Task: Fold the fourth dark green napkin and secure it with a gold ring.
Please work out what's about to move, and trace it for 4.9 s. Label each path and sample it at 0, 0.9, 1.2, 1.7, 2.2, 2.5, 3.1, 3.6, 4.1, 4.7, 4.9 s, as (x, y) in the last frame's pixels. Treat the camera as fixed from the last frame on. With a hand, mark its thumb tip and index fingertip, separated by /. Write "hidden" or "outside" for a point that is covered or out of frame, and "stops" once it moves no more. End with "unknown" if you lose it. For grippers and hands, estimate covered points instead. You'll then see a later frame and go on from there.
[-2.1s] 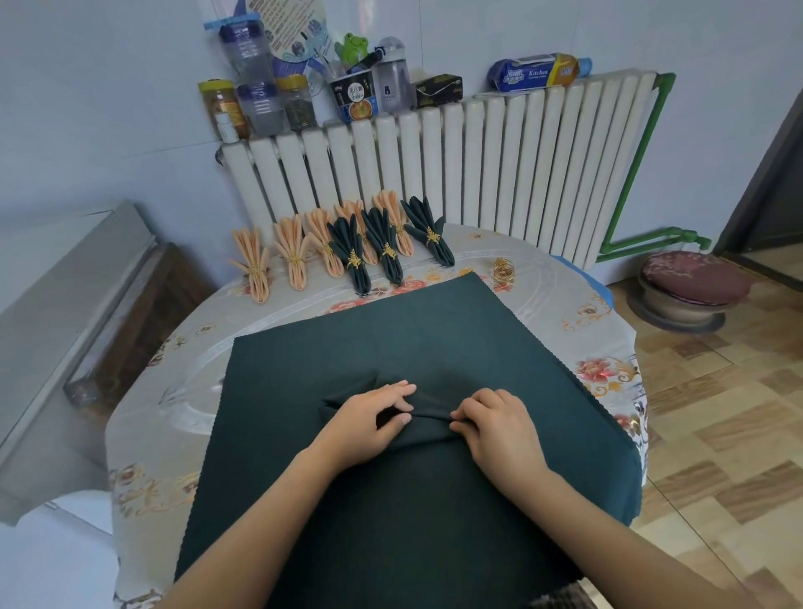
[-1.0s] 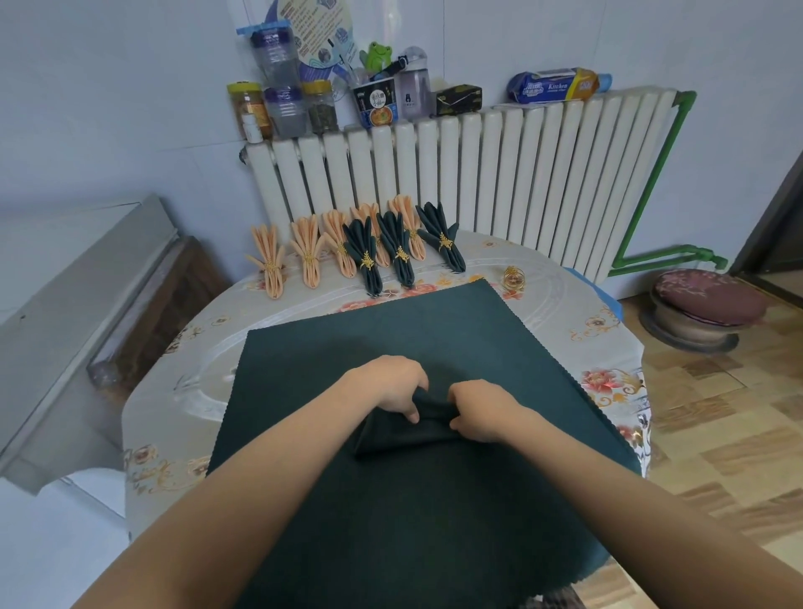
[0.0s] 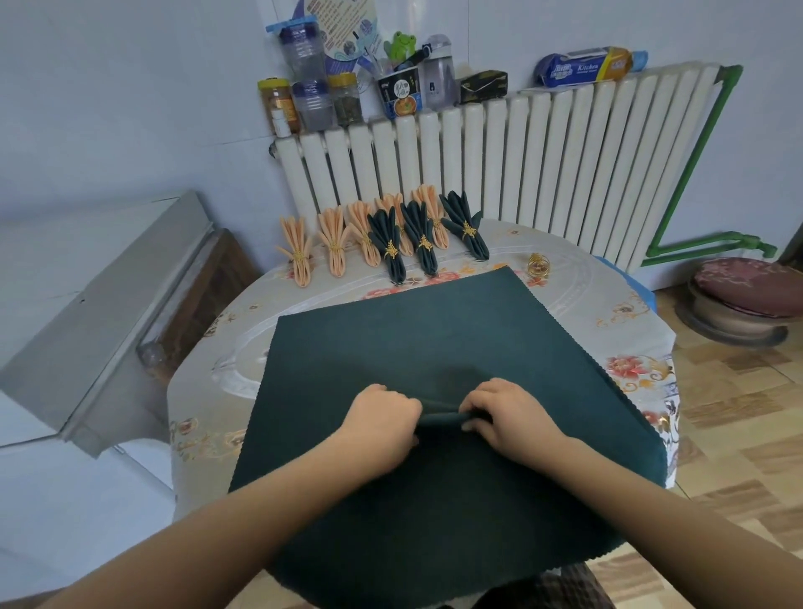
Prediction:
dark green cloth napkin: (429, 416) (421, 414) (420, 404) (417, 384) (449, 317) (449, 289) (458, 277) (456, 284) (449, 307) (436, 345) (435, 350)
gold leaf napkin ring: (537, 264) (537, 264) (537, 264) (537, 264) (537, 264) (537, 264) (541, 265) (557, 265) (517, 304) (476, 353) (465, 358)
left hand: (414, 430)/(408, 415) (419, 430)/(419, 401) (410, 399)/(415, 388) (425, 391)/(414, 386) (461, 317)/(455, 311) (456, 284)/(446, 280) (465, 272)/(460, 267) (463, 281)/(457, 274) (448, 311)/(450, 303) (447, 341)/(449, 335) (452, 350)/(454, 344)
right hand: (465, 426)/(463, 412) (450, 430)/(454, 411) (452, 414)/(463, 411) (450, 397)/(460, 397) (484, 323)/(485, 319) (531, 277)/(546, 269) (533, 263)/(555, 256) (544, 268)/(564, 246) (500, 316)/(506, 283) (458, 368)/(465, 335) (446, 372)/(452, 340)

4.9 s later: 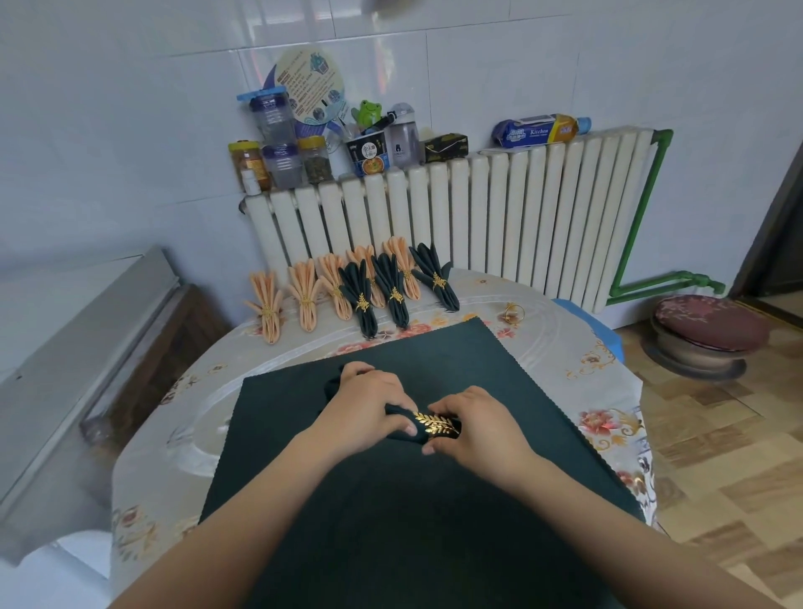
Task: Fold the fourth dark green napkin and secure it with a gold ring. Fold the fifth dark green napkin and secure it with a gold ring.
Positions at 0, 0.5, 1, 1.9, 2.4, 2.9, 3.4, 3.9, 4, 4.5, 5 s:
dark green cloth napkin: (404, 419) (409, 477) (405, 469) (333, 325) (327, 318) (322, 310) stops
gold leaf napkin ring: (435, 426) (407, 483) (407, 476) (335, 330) (327, 322) stops
dark green cloth napkin: (412, 481) (412, 481) (412, 481) (412, 481) (412, 481) (412, 481) (412, 481) (409, 450) (410, 449) (407, 446) (400, 430)
left hand: (422, 417)/(424, 409) (380, 442)/(394, 408) (388, 449)/(390, 458) (316, 316)/(319, 319) (312, 307)/(316, 311) (309, 312)/(308, 312) (332, 427)/(331, 428) outside/(330, 533) outside/(335, 542) (337, 556)/(328, 563) (328, 438)/(317, 430)
right hand: (416, 441)/(422, 404) (396, 450)/(418, 459) (403, 446)/(404, 451) (341, 316)/(340, 320) (334, 305)/(341, 311) (339, 314)/(337, 312) (386, 410)/(381, 394) outside/(457, 508) outside/(465, 524) (478, 523)/(500, 521) (440, 420)/(442, 400)

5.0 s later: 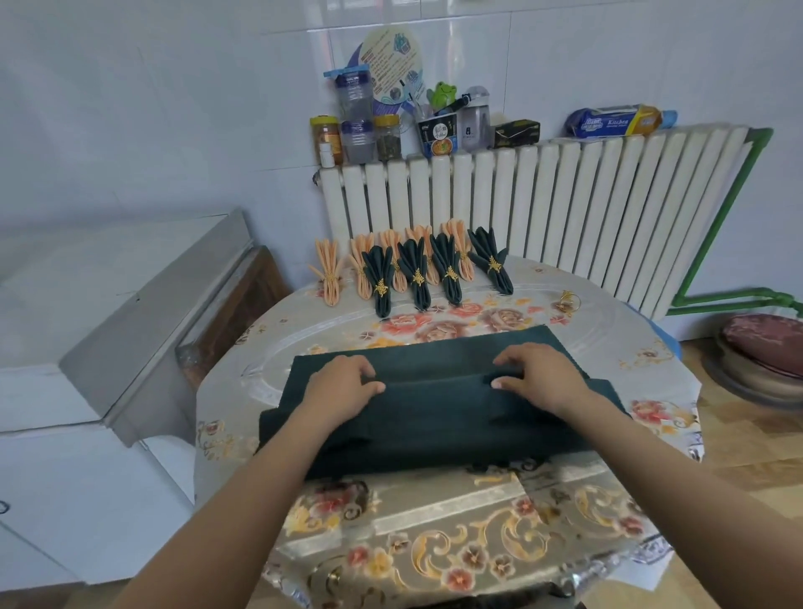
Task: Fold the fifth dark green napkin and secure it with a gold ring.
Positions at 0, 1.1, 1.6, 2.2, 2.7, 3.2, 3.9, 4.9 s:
dark green cloth napkin: (439, 399) (445, 417) (438, 420) (439, 413) (431, 393) (427, 385) stops
left hand: (385, 380)/(375, 374) (389, 387)/(389, 375) (364, 344)/(359, 342) (352, 342)/(354, 337) (400, 376)/(397, 360) (419, 407)/(411, 375) (428, 406)/(420, 375) (308, 373)/(311, 363)
right hand: (489, 380)/(492, 363) (451, 366)/(457, 369) (447, 334)/(455, 333) (444, 333)/(452, 331) (425, 364)/(423, 356) (475, 395)/(473, 373) (455, 399)/(459, 376) (395, 427)/(391, 421)

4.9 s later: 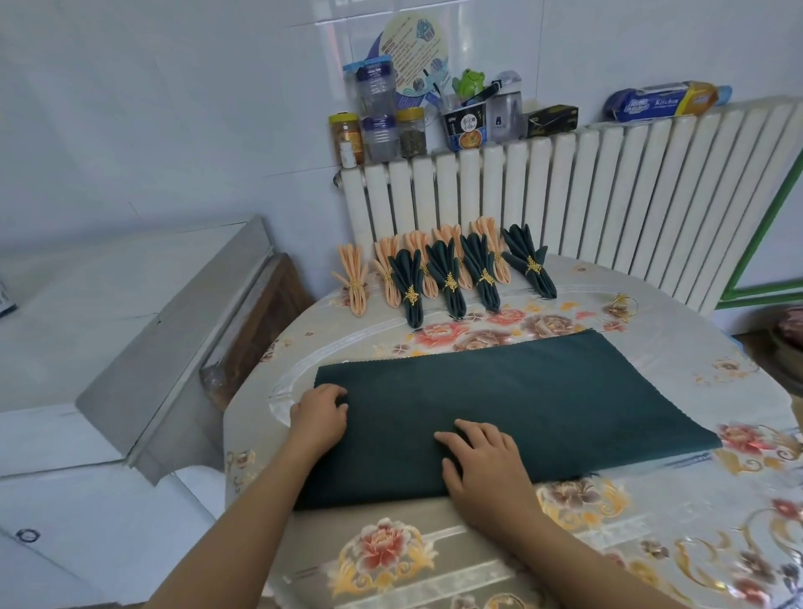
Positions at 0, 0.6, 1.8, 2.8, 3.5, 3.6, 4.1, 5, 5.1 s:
dark green cloth napkin: (489, 416) (485, 413) (526, 410) (522, 409) (522, 409) (522, 409) (511, 424) (483, 427) (481, 429)
left hand: (343, 398)/(345, 385) (352, 377)/(348, 360) (392, 455)/(389, 418) (400, 462)/(389, 425) (457, 381)/(448, 356) stops
right hand: (447, 465)/(439, 455) (447, 462)/(439, 447) (467, 444)/(457, 438) (473, 470)/(480, 460) (474, 471)/(479, 464) (475, 458)/(479, 454) (545, 347)/(546, 331) (508, 422)/(503, 414) (505, 451)/(503, 440)

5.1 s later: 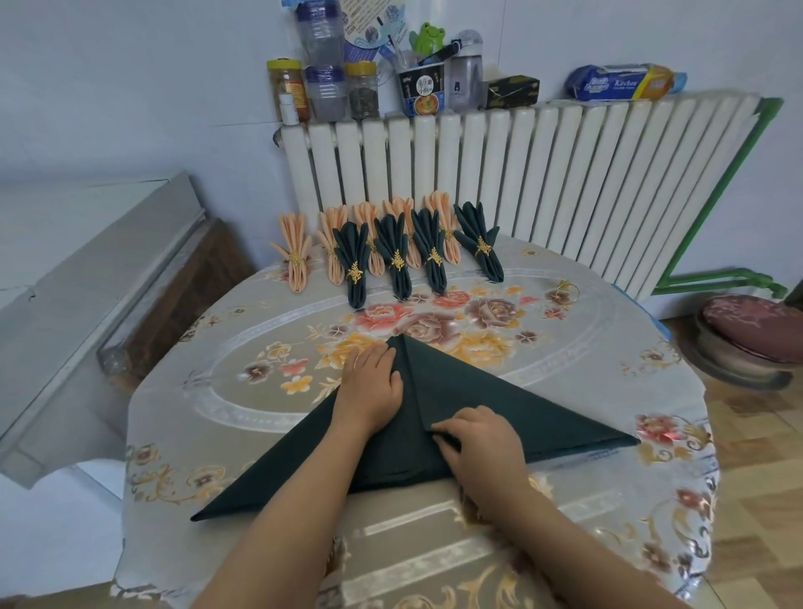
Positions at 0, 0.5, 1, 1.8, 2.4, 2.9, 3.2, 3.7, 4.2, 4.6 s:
dark green cloth napkin: (412, 421) (417, 423) (419, 423) (419, 425) (414, 425) (414, 420) (425, 415) (441, 410) stops
left hand: (393, 367)/(389, 342) (422, 386)/(421, 358) (423, 387)/(420, 360) (420, 380)/(415, 359) (341, 500)/(345, 496) (337, 480)/(346, 471) (339, 440)/(348, 440) (401, 394)/(410, 375) (373, 352)/(376, 343) (378, 351)/(379, 343)
right hand: (433, 445)/(432, 434) (425, 450)/(425, 443) (435, 468)/(432, 474) (419, 489)/(414, 485) (414, 484)/(417, 483) (423, 485)/(432, 490) (396, 486)/(422, 492) (409, 479)/(429, 480) (418, 451)/(429, 470) (419, 468)/(430, 467)

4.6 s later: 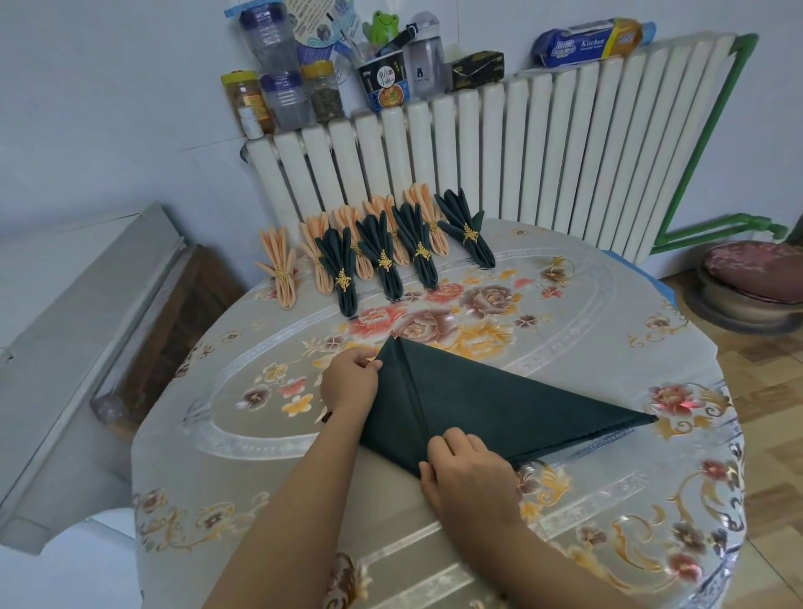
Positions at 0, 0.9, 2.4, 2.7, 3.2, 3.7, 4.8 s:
dark green cloth napkin: (445, 407) (447, 413) (435, 413) (423, 411) (414, 408) (417, 410) (399, 467)
left hand: (375, 358)/(375, 350) (424, 483)/(445, 460) (462, 470)/(447, 491) (451, 460)/(435, 475) (440, 453)/(442, 420) (443, 455)/(443, 420) (450, 460)/(447, 441)
right hand: (432, 474)/(442, 473) (438, 462)/(455, 452) (488, 347)/(486, 333) (429, 354)/(428, 341) (419, 351)/(424, 335) (426, 347)/(429, 339) (494, 468)/(487, 467)

